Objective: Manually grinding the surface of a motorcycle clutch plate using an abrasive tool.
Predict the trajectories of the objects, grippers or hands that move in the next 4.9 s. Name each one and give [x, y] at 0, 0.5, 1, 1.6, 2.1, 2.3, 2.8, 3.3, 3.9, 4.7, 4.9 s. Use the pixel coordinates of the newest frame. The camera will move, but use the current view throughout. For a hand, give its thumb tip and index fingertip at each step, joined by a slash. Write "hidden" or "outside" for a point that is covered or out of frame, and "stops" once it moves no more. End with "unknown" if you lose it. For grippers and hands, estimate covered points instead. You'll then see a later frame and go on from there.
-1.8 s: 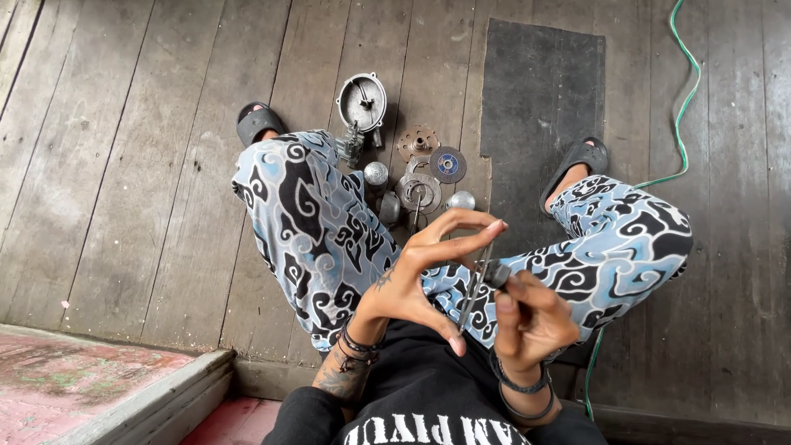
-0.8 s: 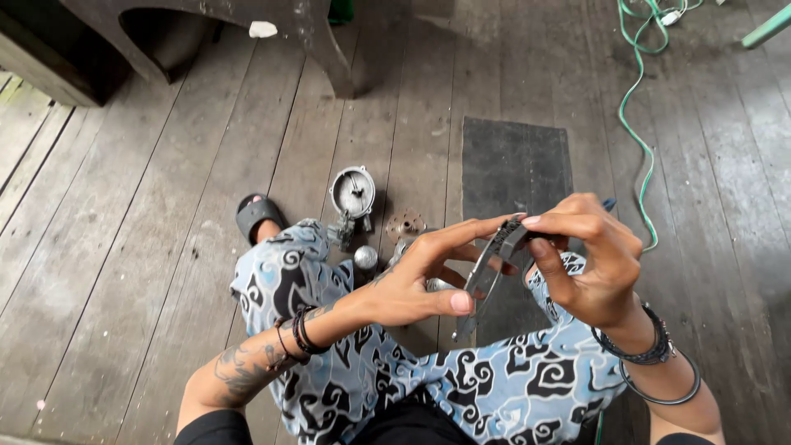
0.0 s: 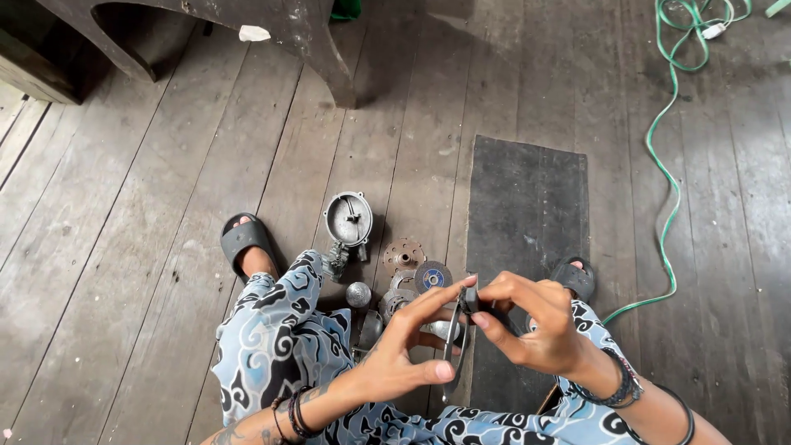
ring-shaped metal clutch plate: [459, 337] [455, 340] [438, 357] [442, 354] [450, 352] [446, 362] [449, 359] [446, 362] [445, 365] [448, 363] [445, 354]
abrasive brush with dark blue handle: [488, 305] [492, 310] [471, 364] [480, 331] [484, 390] [486, 345] [484, 390] [489, 352] [489, 367] [497, 350] [477, 409]
left hand: [458, 373]/[476, 281] [456, 392]/[471, 287] [425, 394]/[465, 296] [435, 397]/[461, 285] [445, 419]/[469, 289] [441, 416]/[465, 292] [438, 442]/[471, 302] [437, 432]/[466, 296] outside/[467, 303] [441, 442]/[470, 302] outside/[467, 306]
right hand: [479, 316]/[483, 304] [481, 312]/[488, 300] [453, 369]/[461, 354] [468, 334]/[474, 326] [465, 393]/[472, 377] [471, 346]/[479, 334] [467, 390]/[472, 377] [472, 355]/[481, 341] [473, 366]/[483, 355] [480, 350]/[492, 337] [462, 406]/[468, 392]

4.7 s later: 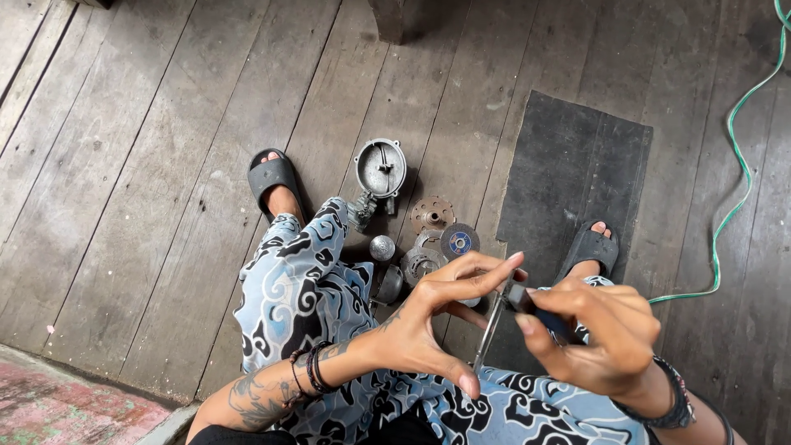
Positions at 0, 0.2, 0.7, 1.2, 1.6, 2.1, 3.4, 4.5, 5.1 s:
abrasive brush with dark blue handle: [544, 315] [513, 371] [542, 322] [531, 345] [523, 359] [515, 364] [534, 330] [531, 347] [526, 364]
left hand: [478, 400]/[525, 261] [466, 403]/[522, 265] [472, 381]/[522, 265] [476, 382]/[523, 267] [473, 380]/[525, 269] [469, 381]/[530, 273] [469, 373]/[525, 274] [466, 383]/[528, 277] [467, 393]/[534, 282]
right hand: [524, 312]/[540, 301] [497, 365]/[507, 352] [524, 314]/[532, 300] [510, 337]/[523, 327] [504, 350]/[513, 338] [498, 364]/[506, 351] [517, 331]/[529, 319] [511, 342]/[525, 335] [507, 360]/[519, 349]

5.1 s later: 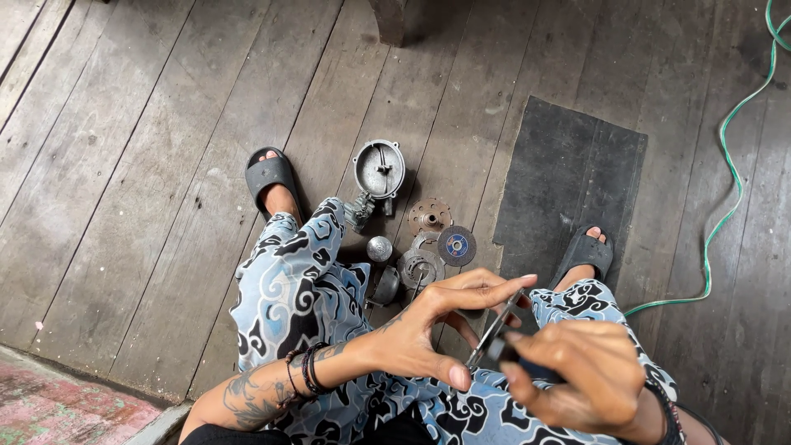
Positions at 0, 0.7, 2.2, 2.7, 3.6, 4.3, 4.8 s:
abrasive brush with dark blue handle: [525, 362] [535, 348] [540, 343] [534, 350] [524, 369] [522, 371] [538, 341]
right hand: [506, 358]/[518, 348] [515, 341]/[528, 334] [521, 336]/[534, 329] [516, 342]/[525, 333] [510, 362]/[524, 350] [507, 362]/[519, 350] [520, 335]/[534, 329]

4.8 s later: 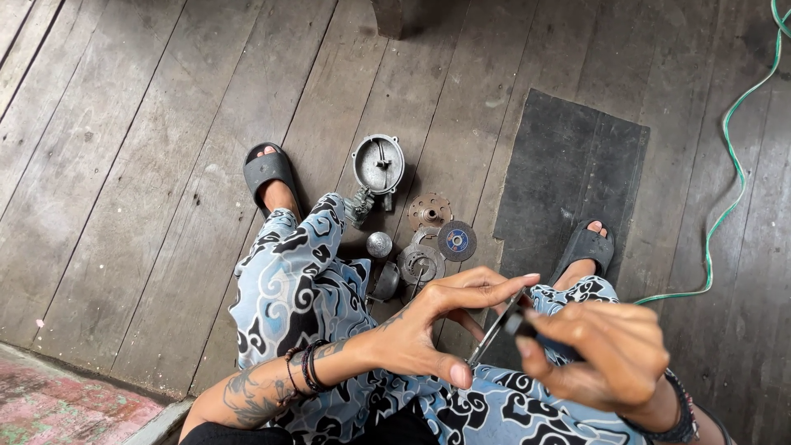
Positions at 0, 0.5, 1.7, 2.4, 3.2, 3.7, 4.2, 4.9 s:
ring-shaped metal clutch plate: [497, 326] [494, 331] [495, 325] [485, 317] [491, 315] [493, 317] [503, 319] [487, 313]
abrasive brush with dark blue handle: [541, 337] [548, 331] [515, 374] [519, 333] [525, 339] [514, 359] [529, 359] [517, 341]
left hand: [469, 387]/[534, 281] [471, 392]/[535, 281] [470, 383]/[532, 282] [468, 312]/[525, 279] [477, 348]/[521, 267] [467, 332]/[529, 279] [477, 348]/[534, 283] [467, 326]/[523, 270]
right hand: [523, 331]/[537, 325] [531, 323]/[542, 316] [499, 366]/[509, 352] [506, 329]/[516, 317] [506, 333]/[520, 326] [501, 348]/[511, 338] [514, 349]/[528, 341] [504, 331]/[516, 324]

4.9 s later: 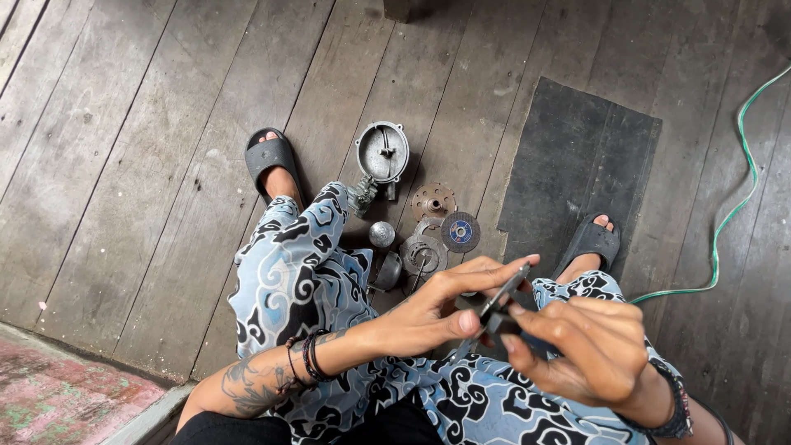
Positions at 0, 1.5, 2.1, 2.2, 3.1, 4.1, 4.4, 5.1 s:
ring-shaped metal clutch plate: [494, 309] [463, 288] [453, 281] [450, 281] [459, 285] [437, 282] [440, 285] [451, 295]
abrasive brush with dark blue handle: [524, 337] [530, 325] [533, 308] [525, 326] [515, 355] [507, 331] [488, 346] [525, 316]
left hand: [474, 323]/[533, 265] [423, 342]/[493, 212] [463, 387]/[456, 215] [465, 393]/[449, 229] [465, 399]/[457, 241] [398, 310]/[469, 217] [399, 306]/[478, 220] [401, 308]/[498, 240]
right hand: [511, 326]/[524, 320] [517, 321]/[522, 306] [524, 308]/[528, 294] [510, 329]/[514, 315] [498, 359]/[504, 343] [490, 331]/[497, 317] [481, 346]/[485, 333] [511, 311]/[521, 304]

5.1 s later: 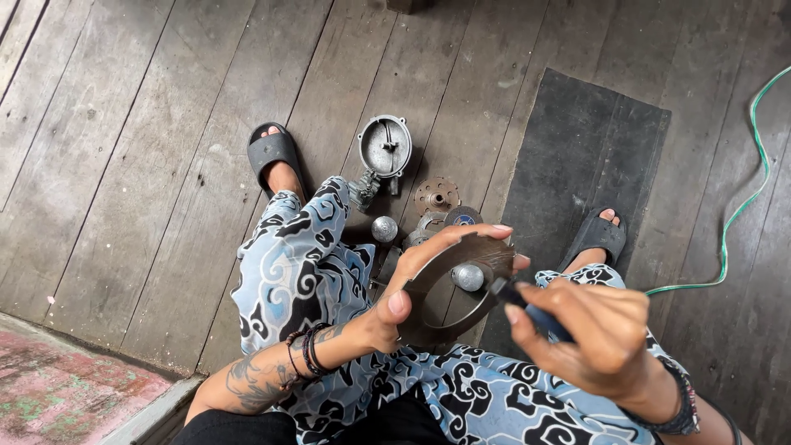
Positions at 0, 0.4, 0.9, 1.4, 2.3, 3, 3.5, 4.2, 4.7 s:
ring-shaped metal clutch plate: [454, 289] [450, 286] [445, 273] [464, 277] [466, 279] [505, 314] [494, 323] [491, 318] [484, 320]
abrasive brush with dark blue handle: [530, 309] [522, 312] [499, 330] [483, 335] [493, 354] [551, 332] [546, 324] [571, 300] [568, 307]
left hand: [402, 304]/[502, 233] [397, 297]/[494, 230] [394, 286]/[481, 213] [439, 291]/[497, 219] [448, 331]/[500, 221] [478, 396]/[542, 272] [457, 399]/[538, 272] [440, 398]/[533, 270] [421, 392]/[534, 275]
right hand: [516, 304]/[526, 296] [509, 309]/[519, 296] [489, 323]/[495, 312] [474, 331]/[479, 321] [480, 349]/[487, 336] [530, 322]/[544, 311] [528, 318]/[544, 308] [553, 292]/[573, 284] [550, 298]/[569, 291]

